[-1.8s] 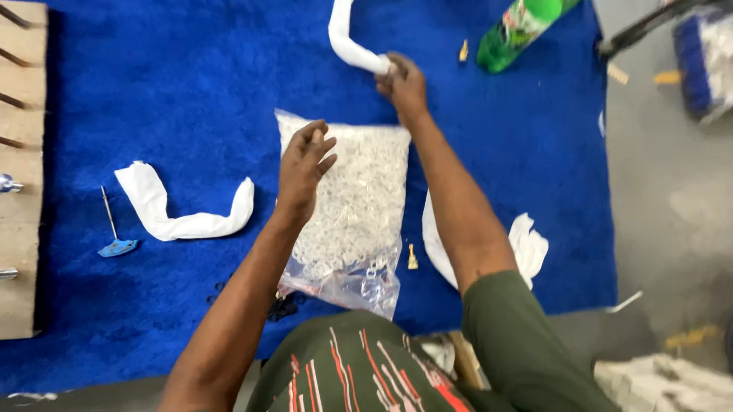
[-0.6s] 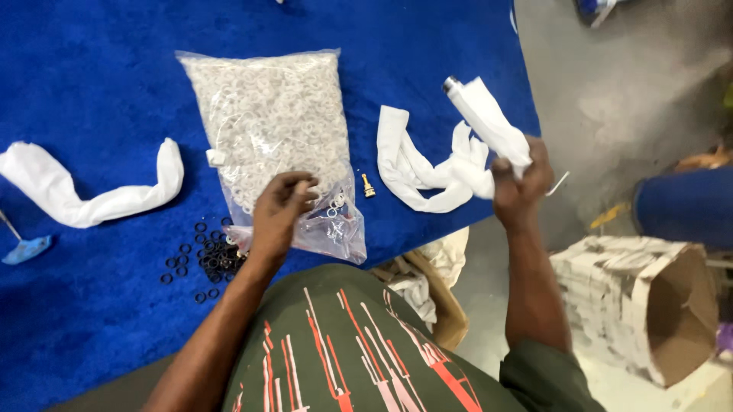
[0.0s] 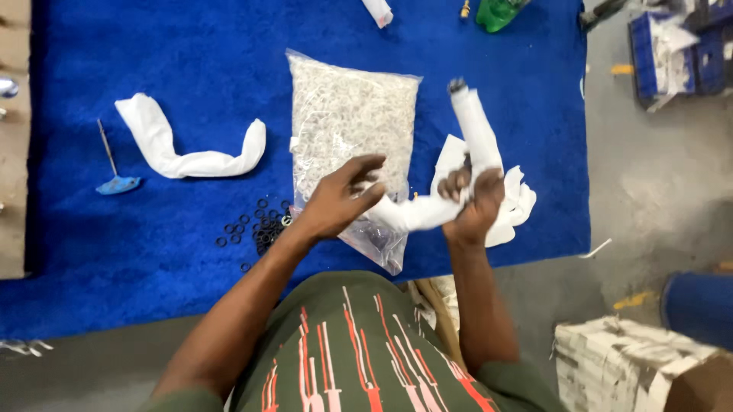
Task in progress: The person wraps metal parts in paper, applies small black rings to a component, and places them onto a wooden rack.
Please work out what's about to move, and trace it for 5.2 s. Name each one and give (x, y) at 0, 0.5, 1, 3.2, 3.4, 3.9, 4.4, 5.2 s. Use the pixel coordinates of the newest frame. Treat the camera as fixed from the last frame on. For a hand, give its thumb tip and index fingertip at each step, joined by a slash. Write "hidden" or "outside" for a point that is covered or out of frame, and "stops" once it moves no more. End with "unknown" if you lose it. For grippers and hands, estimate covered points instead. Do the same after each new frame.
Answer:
white-wrapped curved metal spout: (441, 209) (365, 88) hidden (365, 17) stops
white-wrapped curved metal spout: (469, 204) (469, 204) (469, 204) outside (385, 10) stops
white-wrapped curved metal spout: hidden (515, 196) (515, 196) (515, 196) (515, 196) (535, 180) (440, 279) (401, 185)
left hand: (383, 188)/(380, 157) (345, 69)/(344, 64) (342, 15)/outside (267, 93)/(267, 92) (255, 101)/(255, 99) (348, 135)/(349, 131) (504, 255)/(526, 233) (352, 124)/(374, 125)
right hand: (495, 172)/(468, 159) (422, 85)/(438, 66) (440, 220)/(458, 207) outside (438, 108)/(445, 102) (521, 191)/(534, 193) (520, 262)/(479, 240) (482, 123)/(448, 128)

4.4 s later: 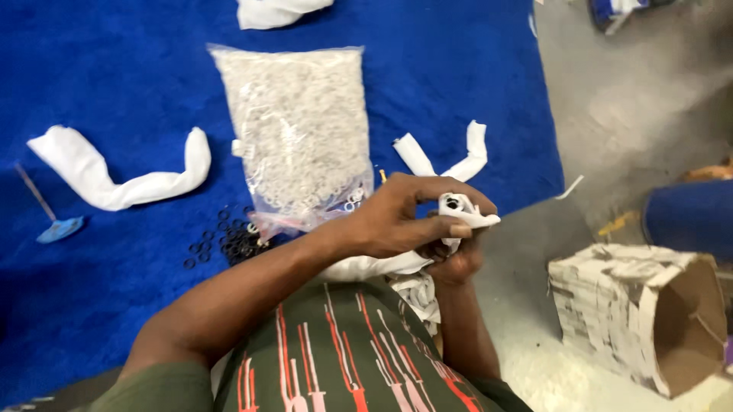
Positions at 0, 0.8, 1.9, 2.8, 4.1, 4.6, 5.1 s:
white-wrapped curved metal spout: (407, 261) (353, 172) hidden hidden hidden hidden hidden
white-wrapped curved metal spout: (458, 169) (458, 169) (443, 168) (353, 243) hidden hidden hidden
white-wrapped curved metal spout: (124, 195) (124, 195) (124, 195) (124, 195) (152, 203) (200, 308) (229, 382)
left hand: (459, 230)/(477, 202) (289, 119)/(315, 114) (297, 32)/(296, 26) (366, 172)/(360, 136) (91, 164)/(58, 162) (116, 266)/(108, 249) (165, 357)/(187, 343)
right hand: (484, 226)/(442, 212) (423, 92)/(390, 103) (427, 167)/(439, 158) (396, 175)/(372, 173) (339, 101)/(337, 99) (241, 305)/(228, 264) (229, 336)/(216, 337)

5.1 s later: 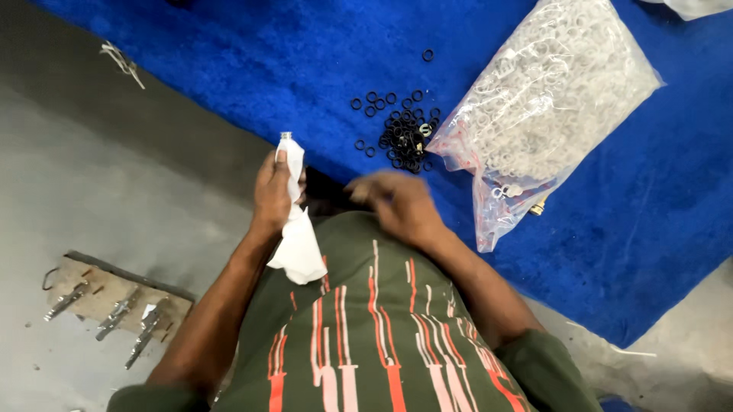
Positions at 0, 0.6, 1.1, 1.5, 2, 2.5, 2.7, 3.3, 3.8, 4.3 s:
white-wrapped curved metal spout: (294, 217) (264, 204) (234, 166) (229, 161) (220, 161) (223, 146) (225, 142) (222, 148) (227, 144) (230, 150)
left hand: (281, 152)/(299, 159) (303, 135)/(319, 120) (316, 122)/(333, 124) (314, 138)/(323, 139) (309, 141)/(337, 121) (306, 138)/(330, 122) (308, 141)/(326, 130) (307, 121)/(321, 117) (298, 89)/(299, 90) (316, 121)/(319, 113)
right hand: (365, 194)/(355, 184) (384, 147)/(393, 145) (373, 161)/(373, 165) (354, 135)/(357, 132) (340, 138)/(345, 129) (328, 130)/(335, 127) (327, 142)/(338, 141) (337, 128)/(345, 131) (360, 142)/(364, 139) (347, 119)/(351, 118)

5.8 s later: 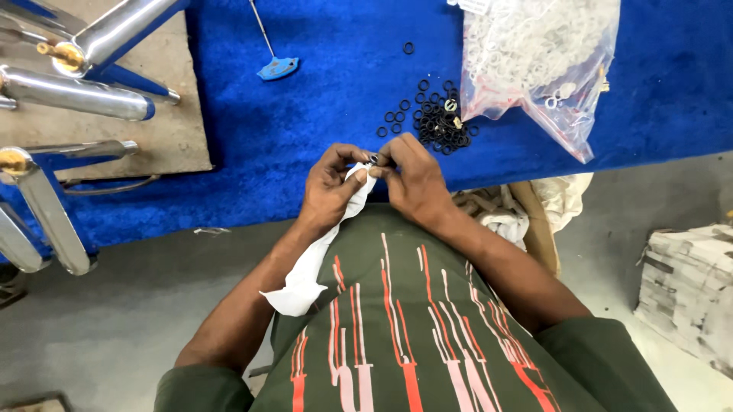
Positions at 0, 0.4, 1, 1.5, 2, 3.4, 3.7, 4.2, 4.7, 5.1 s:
white-wrapped curved metal spout: (321, 243) (341, 208) (382, 224) (329, 207) (403, 195) (385, 195) (381, 195) (386, 195) stops
left hand: (365, 174)/(361, 163) (350, 119)/(333, 112) (351, 127)/(376, 107) (310, 107)/(315, 101) (394, 141)/(390, 110) (444, 137)/(441, 112) (446, 138)/(448, 122) (450, 146)/(442, 133) (445, 152)/(434, 145) (438, 154)/(428, 143)
right hand: (377, 169)/(384, 162) (373, 165)/(376, 136) (354, 180)/(339, 193) (582, 132)/(576, 123) (556, 104)/(558, 96) (457, 133)/(460, 125) (459, 135)/(453, 124) (455, 147)/(457, 138) (451, 149)/(459, 145) (443, 156)/(453, 152)

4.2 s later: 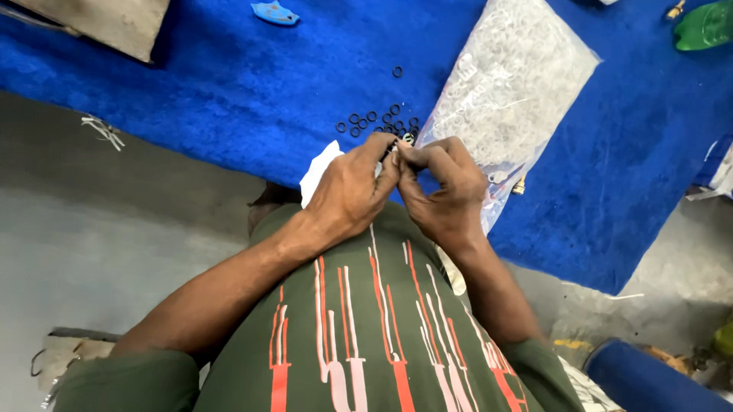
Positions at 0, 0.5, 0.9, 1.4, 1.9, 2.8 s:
white-wrapped curved metal spout: (322, 172) (324, 174) (325, 171) (363, 177) (357, 154) (516, 48)
left hand: (398, 156)/(396, 143) (391, 160)/(385, 150) (385, 158)/(381, 146) (360, 141)/(379, 126) (353, 107)/(377, 99) (295, 79)/(284, 58)
right hand: (401, 160)/(407, 151) (397, 161)/(406, 158) (388, 162)/(398, 161) (393, 173)/(376, 145) (357, 195)/(359, 159) (569, 27)/(619, 3)

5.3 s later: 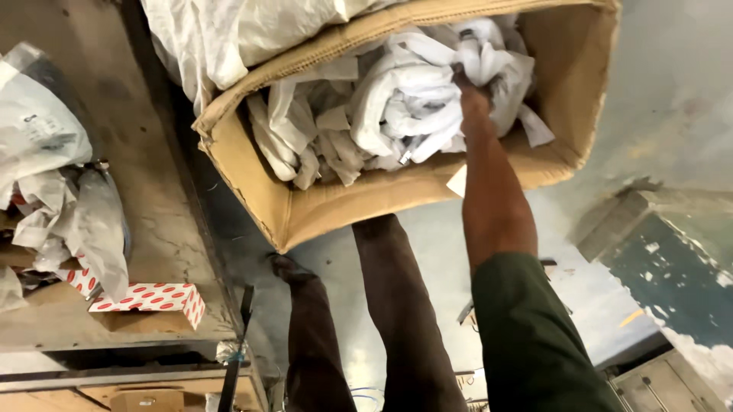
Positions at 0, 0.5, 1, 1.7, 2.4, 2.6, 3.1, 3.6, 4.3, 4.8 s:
white-wrapped curved metal spout: hidden (476, 76) (500, 155) outside outside outside outside outside outside outside
bunch of white-wrapped metal spouts: hidden (438, 119) (434, 178) outside outside outside outside outside outside outside
right hand: (452, 63)/(489, 67) (456, 89)/(474, 83) (482, 169)/(504, 154) outside unknown

